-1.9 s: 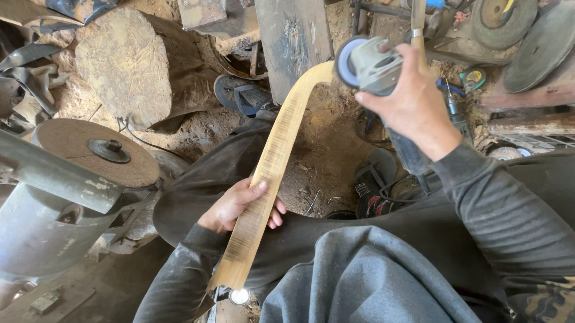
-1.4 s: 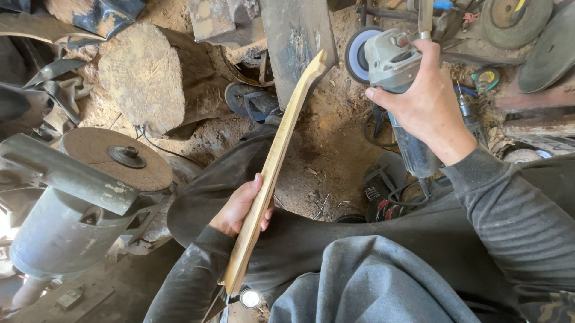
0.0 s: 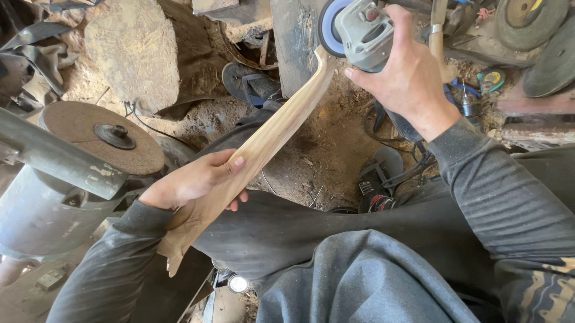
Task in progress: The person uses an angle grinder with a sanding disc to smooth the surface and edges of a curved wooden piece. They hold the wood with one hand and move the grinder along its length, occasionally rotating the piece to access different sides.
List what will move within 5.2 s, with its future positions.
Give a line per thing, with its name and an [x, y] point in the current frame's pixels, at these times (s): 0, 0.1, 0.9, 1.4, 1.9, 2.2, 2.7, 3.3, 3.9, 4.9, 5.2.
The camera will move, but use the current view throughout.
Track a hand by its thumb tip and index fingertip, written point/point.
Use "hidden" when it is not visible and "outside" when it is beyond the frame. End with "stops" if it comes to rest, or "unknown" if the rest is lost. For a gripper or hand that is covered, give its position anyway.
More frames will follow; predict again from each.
curved wooden sheath: [258, 153] [257, 153] [255, 154] [258, 149] [257, 151] [259, 150] [273, 142] [281, 149] [290, 140] [292, 142] [298, 132]
angle grinder with sanding disc: [382, 63] [380, 63] [332, 135] [371, 90] [371, 76] [349, 119] [382, 99] [366, 125] [346, 160] [384, 109] [324, 192]
left hand: [244, 159]/[255, 169] [242, 158]/[253, 168] [246, 159]/[252, 172] [243, 159]/[249, 170] [243, 160]/[247, 173] [247, 161]/[252, 173] [257, 154]/[272, 159] [267, 207]/[242, 197] [270, 208]/[247, 195] [273, 208]/[250, 194] [276, 209]/[251, 196]
right hand: [351, 69]/[388, 11] [350, 71]/[383, 10] [311, 151]/[330, 93] [344, 103]/[371, 45] [345, 89]/[373, 31] [323, 132]/[350, 74] [349, 109]/[383, 54] [340, 138]/[362, 85] [328, 173]/[340, 127] [354, 114]/[386, 58] [311, 206]/[311, 158]

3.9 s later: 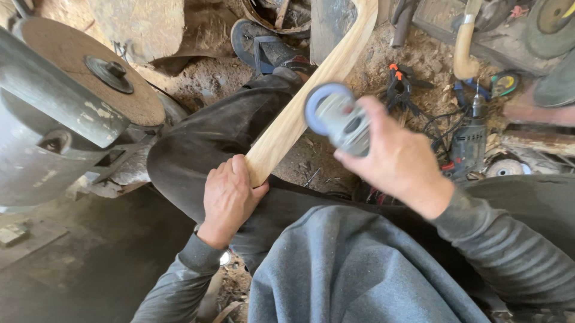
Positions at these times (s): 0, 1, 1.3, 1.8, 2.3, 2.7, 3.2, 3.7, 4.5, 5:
curved wooden sheath: [298, 115] [300, 118] [308, 107] [312, 108] [310, 103] [301, 115] [302, 113] [308, 108] [291, 130] [280, 127]
angle grinder with sanding disc: [361, 144] [411, 94] [334, 174] [413, 89] [335, 168] [363, 135] [377, 114] [435, 81] [418, 70] [470, 43]
left hand: [267, 184]/[244, 168] [270, 185]/[248, 167] [273, 186]/[249, 170] [277, 182]/[252, 161] [272, 188]/[241, 162] [273, 185]/[227, 153] [270, 184]/[243, 153] [305, 153]/[272, 118] [280, 168]/[259, 149] [262, 158]/[241, 120]
right hand: [339, 155]/[361, 107] [377, 95]/[426, 37] [316, 187]/[326, 136] [380, 89]/[425, 36] [317, 184]/[325, 128] [331, 146]/[354, 87] [354, 126]/[380, 67] [401, 83]/[454, 25] [385, 78]/[429, 18] [432, 38]/outside

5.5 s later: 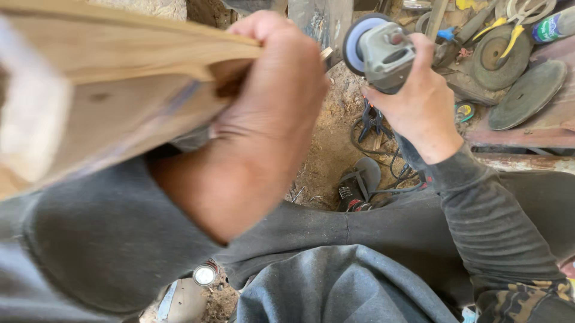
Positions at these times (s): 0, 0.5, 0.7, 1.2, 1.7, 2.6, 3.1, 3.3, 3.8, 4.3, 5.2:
curved wooden sheath: [198, 76] [309, 175] [303, 165] [329, 161] [376, 159] [373, 167] [360, 154] [350, 153] [212, 114] [171, 23] [232, 74]
angle grinder with sanding disc: [395, 85] [385, 9] [382, 8] [377, 6] [376, 8] hidden hidden hidden [357, 45] [393, 56] [435, 122]
left hand: [212, 67]/[232, 62] [256, 29]/[279, 29] [277, 28]/[300, 28] [287, 28]/[313, 30] [315, 28]/[340, 33] [298, 25]/[325, 33] [288, 17]/[318, 24] [289, 18]/[318, 27] [235, 57]/[258, 72] [244, 71]/[246, 53] [295, 76]/[288, 66]
right hand: [369, 90]/[412, 42] [391, 29]/[323, 77] [400, 40]/[331, 79] [379, 40]/[326, 64] [360, 41]/[320, 53] [345, 47]/[338, 34] [339, 50]/[360, 22] [343, 54]/[370, 22] [347, 65]/[382, 23] [368, 60]/[423, 5] [401, 118]/[462, 81]

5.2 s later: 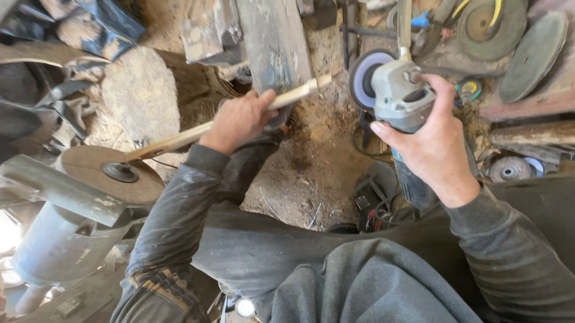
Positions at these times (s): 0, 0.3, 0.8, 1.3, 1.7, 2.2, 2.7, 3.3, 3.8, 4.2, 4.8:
curved wooden sheath: [220, 123] [232, 127] stops
angle grinder with sanding disc: [409, 121] [399, 123] [393, 125] [388, 125] [392, 123] [388, 124] [391, 124] [390, 122] [392, 119] [387, 125] [388, 125]
right hand: [376, 126]/[423, 76] [369, 127]/[418, 77] [363, 130]/[411, 78] [358, 132]/[402, 79] [362, 129]/[407, 77] [357, 131]/[401, 77] [361, 130]/[406, 77] [359, 127]/[404, 73] [361, 124]/[406, 70] [356, 130]/[401, 75] [357, 130]/[403, 75]

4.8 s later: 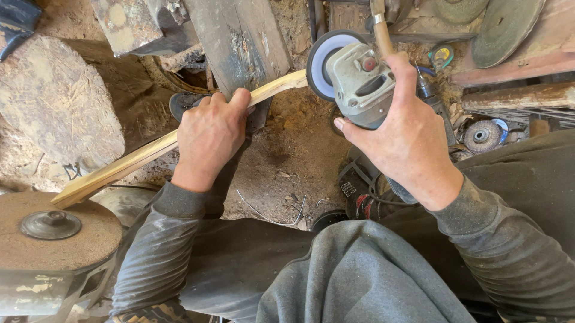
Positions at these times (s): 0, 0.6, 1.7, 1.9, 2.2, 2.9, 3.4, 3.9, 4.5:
curved wooden sheath: [190, 132] [190, 131] [190, 132] [189, 131] [200, 99] [218, 113] [227, 115] [216, 124] [214, 127]
angle grinder with sanding disc: [376, 117] [376, 116] [378, 112] [382, 109] [425, 89] [406, 112] [385, 113] [356, 124] [354, 128]
left hand: [241, 109]/[236, 104] [240, 108]/[236, 102] [240, 104]/[234, 103] [246, 108]/[232, 103] [237, 109]/[225, 88] [276, 104]/[273, 78] [253, 117]/[269, 94] [257, 130]/[265, 110] [259, 132]/[268, 111]
right hand: [341, 125]/[390, 57] [343, 123]/[389, 58] [343, 121]/[390, 54] [347, 116]/[399, 49] [392, 87]/[460, 20] [370, 115]/[424, 49] [351, 124]/[393, 54] [325, 135]/[358, 68] [325, 138]/[357, 69]

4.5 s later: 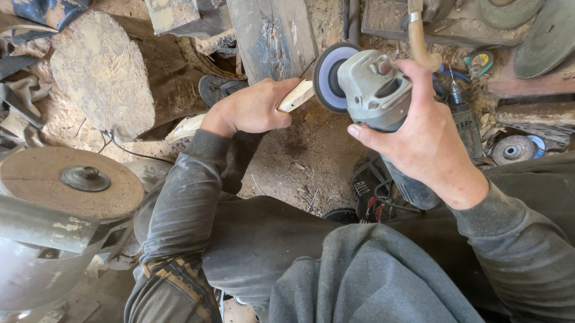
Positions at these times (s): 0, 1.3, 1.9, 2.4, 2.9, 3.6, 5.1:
curved wooden sheath: [247, 109] [243, 114] [68, 108] [92, 140] [190, 90] [207, 112] [199, 104]
angle grinder with sanding disc: [385, 122] [369, 136] [461, 91] [451, 105] [302, 122] [312, 127] [295, 174]
left hand: [289, 119]/[300, 99] [287, 121]/[299, 96] outside outside outside [101, 25]/[129, 23] [112, 50]/[140, 45]
right hand: [354, 130]/[395, 63] [345, 146]/[385, 83] [478, 34]/[461, 32] [505, 25]/[420, 50] [321, 53]/[278, 95] [281, 122]/[291, 113] [350, 130]/[326, 120]

